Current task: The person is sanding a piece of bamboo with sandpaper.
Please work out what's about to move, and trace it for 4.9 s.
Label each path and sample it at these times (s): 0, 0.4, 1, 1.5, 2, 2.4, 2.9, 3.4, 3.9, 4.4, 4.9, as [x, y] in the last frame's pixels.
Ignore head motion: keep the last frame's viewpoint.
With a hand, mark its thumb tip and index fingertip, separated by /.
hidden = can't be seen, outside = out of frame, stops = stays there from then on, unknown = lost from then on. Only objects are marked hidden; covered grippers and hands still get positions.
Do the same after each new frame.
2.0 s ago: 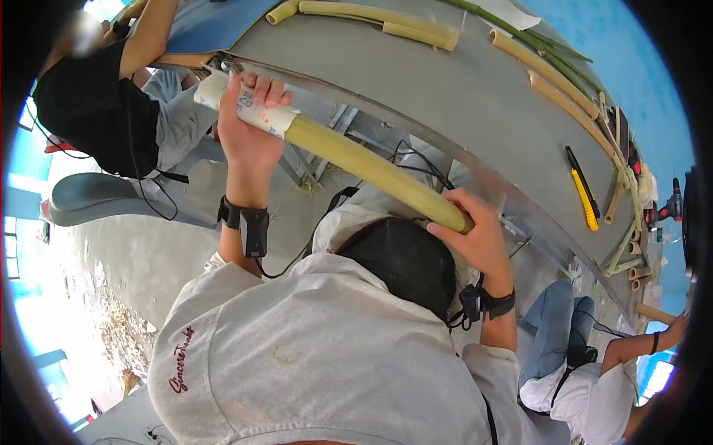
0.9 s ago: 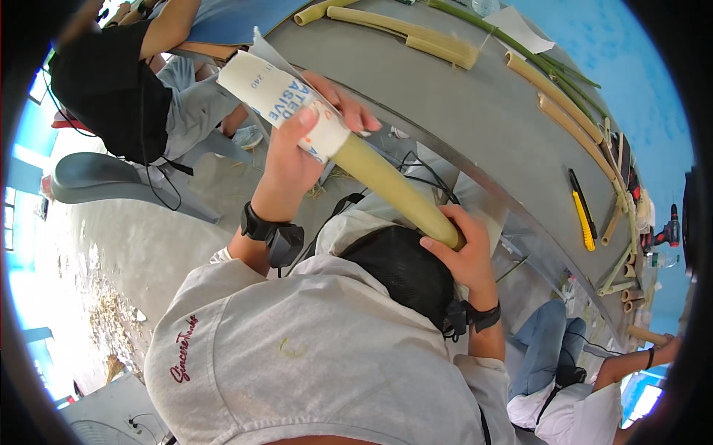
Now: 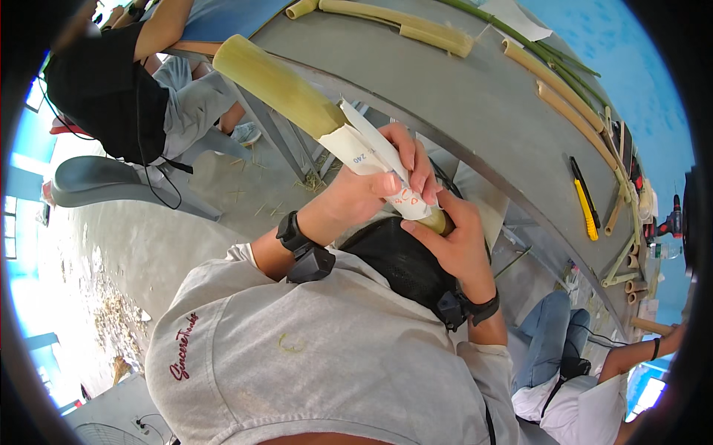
thick bamboo tube: [339, 129] [342, 144] [344, 152] [353, 154] [351, 155] [348, 153] [346, 149] [339, 149] [341, 153] [350, 156] [331, 149]
white-backed sandpaper sheet: [377, 160] [302, 111] [303, 118] [315, 114] [311, 117] [311, 115] [309, 113] [320, 123] [326, 132] [337, 134] [284, 108]
left hand: [388, 175]/[402, 166] [226, 105]/[301, 90] [263, 116]/[306, 116] [309, 115]/[324, 97] [332, 126]/[332, 98] [339, 128]/[337, 99] [331, 122]/[328, 93] [357, 142]/[349, 101] [338, 134]/[348, 114] [245, 139]/[347, 120] [259, 89]/[281, 93]
right hand: [404, 227]/[413, 194] [409, 230]/[420, 198] [403, 238]/[412, 209] [410, 242]/[417, 221] [409, 244]/[418, 221] [410, 240]/[419, 207] [403, 238]/[413, 201] [384, 221]/[380, 158] [382, 228]/[385, 172] [401, 233]/[403, 201] [536, 407]/[545, 345]

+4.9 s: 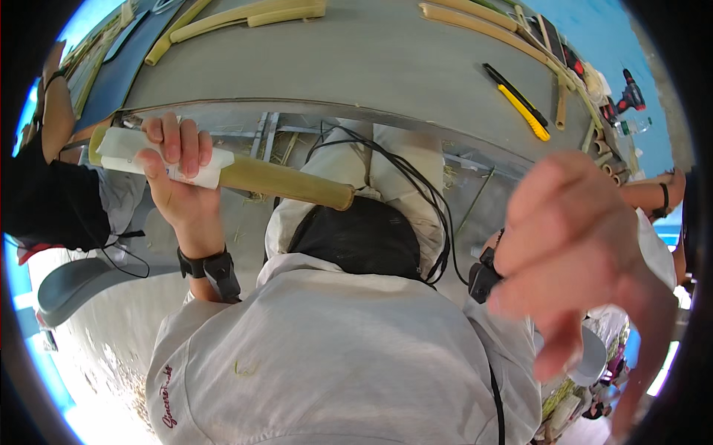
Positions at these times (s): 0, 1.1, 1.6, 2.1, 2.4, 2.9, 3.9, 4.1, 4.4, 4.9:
thick bamboo tube: [221, 170] [233, 168] [234, 167] [233, 166] [223, 160] [228, 161] [208, 142] [235, 161] [223, 171] [233, 159]
white-backed sandpaper sheet: [164, 157] [188, 153] [187, 153] [192, 156] [198, 156] [184, 156] [226, 148] [163, 148] [147, 162] [164, 147]
left hand: [134, 154]/[157, 144] [187, 121]/[185, 148] [187, 121]/[187, 144] [198, 130]/[191, 143] [220, 129]/[203, 139] [188, 130]/[186, 144] [197, 124]/[198, 141] [172, 126]/[177, 137] [153, 142]/[162, 152] [173, 122]/[178, 138]
right hand: [511, 376]/[503, 297] [498, 386]/[460, 328] [459, 403]/[429, 329] [421, 240]/[398, 253] [426, 223]/[395, 220] [354, 194]/[339, 167] [308, 195]/[314, 171] [320, 193]/[324, 173] [319, 200]/[322, 179] [313, 199]/[326, 180]

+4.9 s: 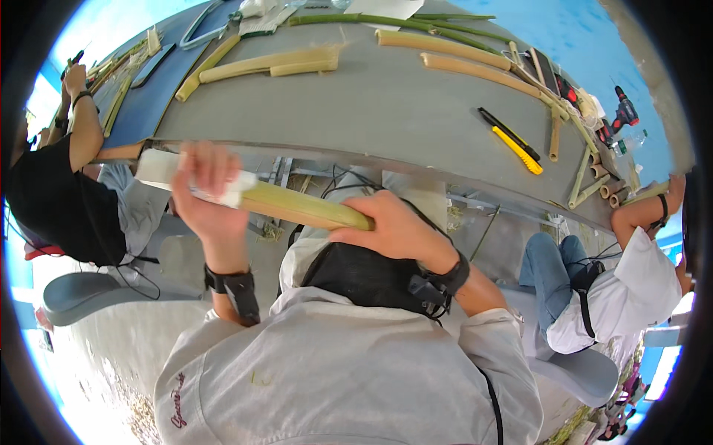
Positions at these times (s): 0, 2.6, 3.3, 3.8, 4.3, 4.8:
thick bamboo tube: [256, 197] hidden hidden hidden hidden [191, 203]
white-backed sandpaper sheet: [196, 180] hidden hidden hidden hidden [166, 201]

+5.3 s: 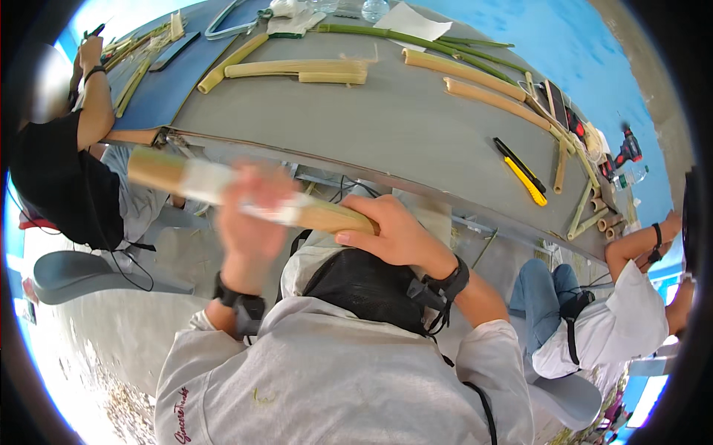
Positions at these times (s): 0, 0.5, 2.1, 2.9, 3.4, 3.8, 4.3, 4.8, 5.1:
thick bamboo tube: [252, 197] [236, 182] [270, 206] [279, 211] [260, 185] [272, 193] [254, 184] [271, 195] [277, 202]
white-backed sandpaper sheet: [242, 192] [274, 200] [204, 187] [231, 199] [289, 200] [257, 186] [272, 192] [208, 175] [233, 188]
left hand: [229, 174]/[231, 193] [255, 176]/[254, 190] [188, 176]/[201, 188] [204, 184]/[222, 197] [256, 181]/[270, 196] [241, 171]/[250, 187] [257, 176]/[256, 185] [197, 164]/[209, 170] [204, 188]/[233, 174]
right hand: [337, 244]/[343, 225] [330, 255]/[338, 234] [342, 253]/[348, 224] [354, 251]/[363, 226] [337, 252]/[345, 227] [346, 248]/[354, 225] [337, 246]/[349, 223] [343, 243]/[351, 214] [353, 246]/[357, 221]

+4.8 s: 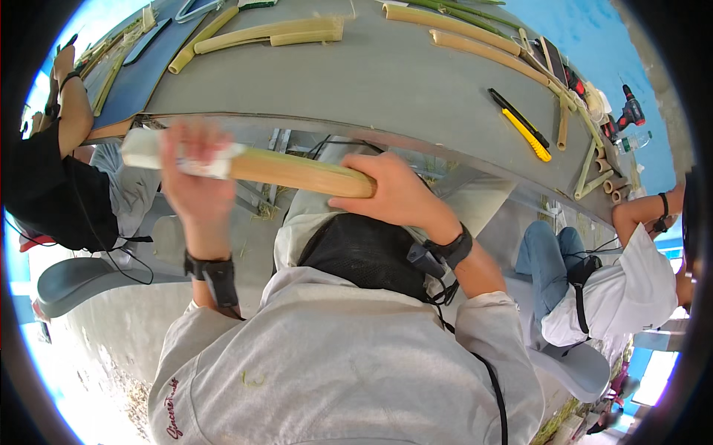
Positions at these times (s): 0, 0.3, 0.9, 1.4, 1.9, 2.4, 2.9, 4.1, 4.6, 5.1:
thick bamboo tube: [250, 165] [255, 171] [246, 178] [253, 175] [248, 178] [231, 181] [231, 178] [251, 180] [251, 185] [254, 190]
white-backed sandpaper sheet: [182, 154] [206, 162] [203, 169] [170, 164] [165, 168] [172, 175] [192, 170] [199, 170] [170, 168] [172, 164]
left hand: [169, 143]/[183, 148] [174, 166]/[206, 147] [186, 155]/[189, 154] [183, 147]/[179, 149] [180, 155]/[176, 155] [178, 163]/[173, 164] [176, 159]/[177, 161] [203, 153]/[204, 159] [159, 149]/[177, 158] [135, 152]/[175, 156]
right hand: [333, 209]/[340, 178] [343, 212]/[346, 184] [338, 220]/[344, 195] [342, 214]/[344, 182] [342, 215]/[334, 174] [324, 216]/[315, 174] [332, 215]/[328, 183] [345, 219]/[346, 188] [343, 224]/[344, 194] [348, 236]/[342, 193]

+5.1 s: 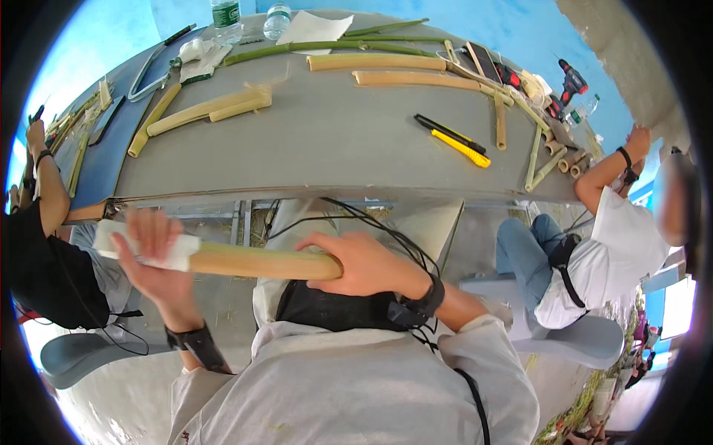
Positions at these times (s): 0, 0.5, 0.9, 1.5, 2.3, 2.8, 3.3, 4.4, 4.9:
thick bamboo tube: [218, 259] [202, 237] [207, 244] [193, 219] [193, 232] [189, 230] [197, 237] [203, 240] [210, 244]
white-backed sandpaper sheet: [146, 246] [199, 233] [162, 235] [219, 230] [178, 227] [188, 227] [165, 228] [142, 239] [130, 243]
left hand: [113, 238]/[147, 238] [132, 242]/[174, 229] [146, 232]/[165, 223] [201, 237]/[208, 222] [131, 224]/[168, 211] [130, 223]/[163, 214] [116, 230]/[146, 216] [99, 241]/[134, 218] [94, 251]/[124, 228]
right hand: [312, 284]/[298, 247] [289, 274]/[272, 220] [297, 278]/[282, 235] [285, 277]/[290, 251] [290, 270]/[293, 239] [284, 274]/[286, 240] [286, 272]/[292, 239] [288, 263]/[294, 228] [309, 263]/[313, 232]

